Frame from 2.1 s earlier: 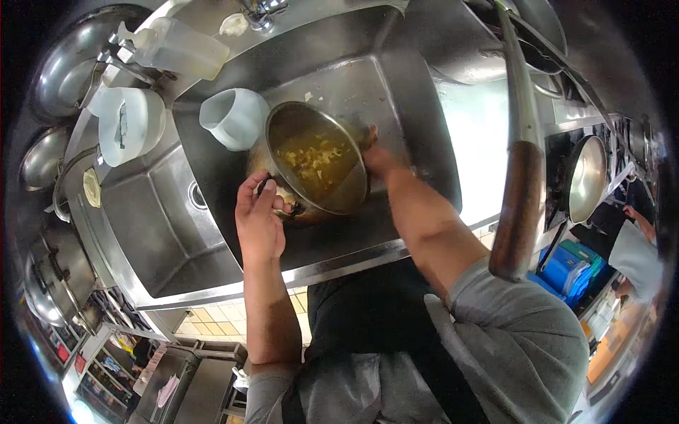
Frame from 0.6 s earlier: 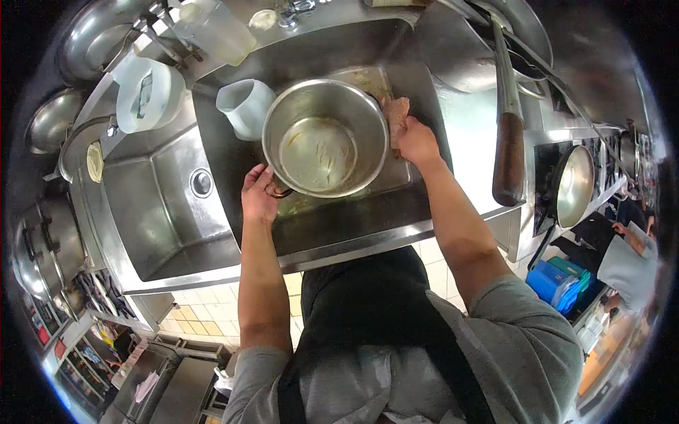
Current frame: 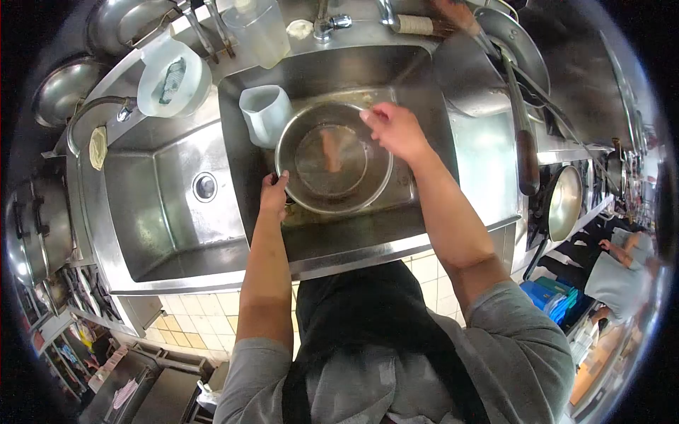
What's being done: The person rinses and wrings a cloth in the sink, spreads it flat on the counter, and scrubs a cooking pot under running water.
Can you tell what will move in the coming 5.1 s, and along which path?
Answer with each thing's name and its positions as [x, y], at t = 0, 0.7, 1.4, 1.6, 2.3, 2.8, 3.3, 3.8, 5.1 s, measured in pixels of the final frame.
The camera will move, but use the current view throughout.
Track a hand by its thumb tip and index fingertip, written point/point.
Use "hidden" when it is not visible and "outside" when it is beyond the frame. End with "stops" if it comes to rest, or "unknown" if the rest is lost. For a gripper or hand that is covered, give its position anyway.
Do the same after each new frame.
stainless steel cooking pot: [333, 158] [346, 150] [349, 150] [350, 150] [360, 146] [360, 145] [357, 144] [361, 148] [361, 150]
brown scouring pad: [331, 151] [320, 149] [320, 149] [320, 149] [348, 170] [320, 153] [342, 103] [385, 164] [350, 166]
left hand: [286, 172]/[280, 175] [297, 161]/[289, 162] [302, 158]/[293, 159] [302, 159]/[290, 159] [311, 151]/[302, 149] [312, 148]/[301, 150] [311, 151]/[299, 154] [311, 145]/[302, 149] [312, 146]/[305, 150]
right hand: [364, 117]/[371, 119] [337, 19]/[344, 17] [350, 42]/[355, 30] [343, 140]/[339, 132] [354, 160]/[354, 156] [318, 149]/[319, 143] [337, 104]/[340, 102] [375, 165]/[374, 159] [356, 160]/[356, 159]

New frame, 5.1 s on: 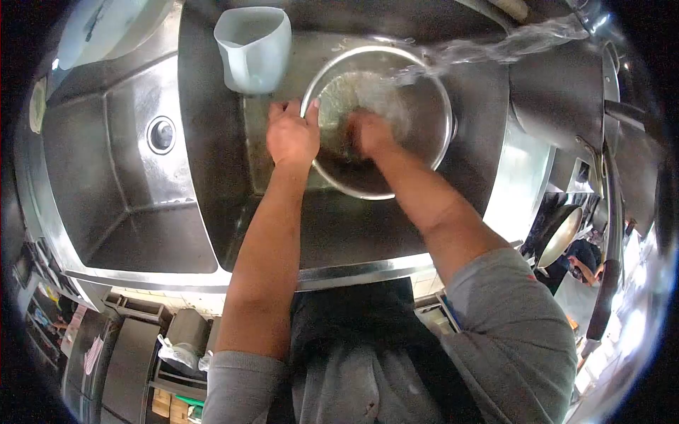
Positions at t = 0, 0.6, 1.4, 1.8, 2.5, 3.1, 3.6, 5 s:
stainless steel cooking pot: [377, 122] [376, 115] [380, 114] [379, 117] [377, 108] [379, 115] [379, 115] [437, 185]
brown scouring pad: [352, 131] hidden hidden [407, 71] [382, 77] hidden hidden [100, 5]
left hand: [314, 105]/[301, 107] [313, 102]/[298, 107] [309, 97]/[300, 105] [309, 99]/[297, 105] [312, 94]/[301, 100] [469, 54]/[441, 46] unknown
right hand: [360, 124]/[359, 122] [381, 106]/[380, 107] [318, 128]/[319, 131] [412, 102]/[410, 76] [380, 105]/[381, 100] [454, 99]/[440, 80] [489, 24]/[477, 18] [367, 326]/[395, 276]

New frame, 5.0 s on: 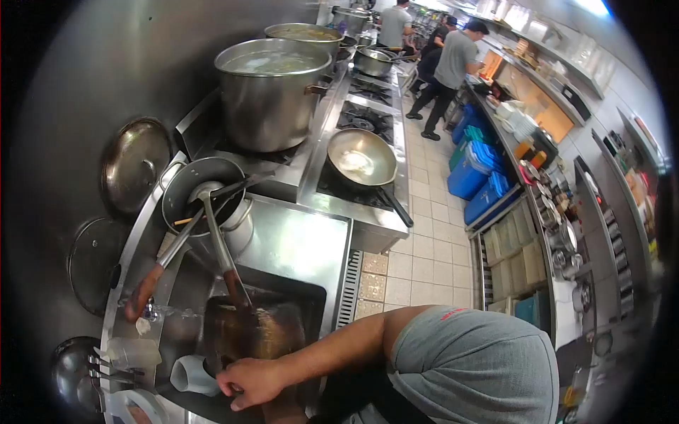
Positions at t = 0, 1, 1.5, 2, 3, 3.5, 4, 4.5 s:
stainless steel cooking pot: [255, 334] [443, 363] [433, 349] [433, 361] [480, 406] [480, 399] [479, 395] [483, 399]
left hand: [260, 346]/[261, 338] [294, 389]/[280, 380] [327, 389]/[306, 399] [323, 391]/[301, 400] [417, 396]/[406, 384] [569, 365]/[573, 346] [557, 368]/[560, 353] [557, 370]/[560, 356]
right hand: [238, 405]/[233, 389] [523, 321]/[514, 322] [446, 336]/[447, 338] [452, 355]/[456, 357] [495, 402]/[493, 403] stops

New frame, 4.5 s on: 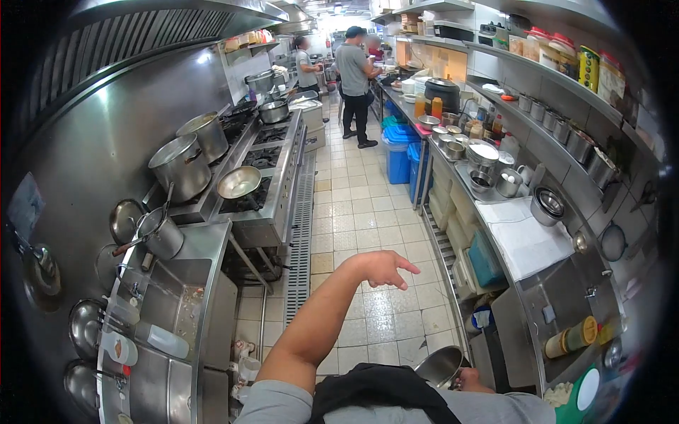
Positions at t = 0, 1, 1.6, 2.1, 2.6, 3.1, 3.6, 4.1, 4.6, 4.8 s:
left hand: [402, 288]/[417, 272] [401, 303]/[417, 284] [399, 308]/[416, 290] [401, 309]/[416, 289] [403, 312]/[418, 291] [401, 315]/[415, 292] [402, 312]/[411, 285] [401, 318]/[412, 292] stops

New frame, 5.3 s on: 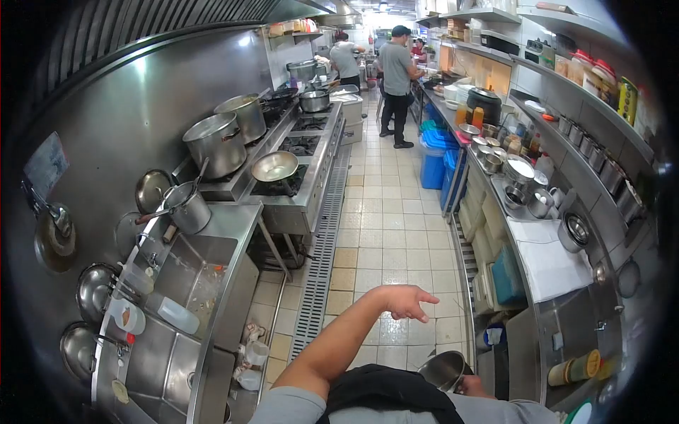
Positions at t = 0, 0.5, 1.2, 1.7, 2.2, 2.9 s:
stainless steel cooking pot: [445, 372] [442, 372] [444, 374] [413, 359] [323, 298] hidden
left hand: [424, 320]/[438, 301] [426, 328]/[438, 308] [377, 323]/[377, 305] [214, 344]/[193, 332] [221, 335]/[198, 327] [221, 345]/[202, 332]
right hand: [459, 383]/[459, 382] [460, 384]/[458, 382] [458, 384]/[461, 384] [432, 344]/[431, 347] [336, 291]/[336, 292] [282, 281]/[281, 283]

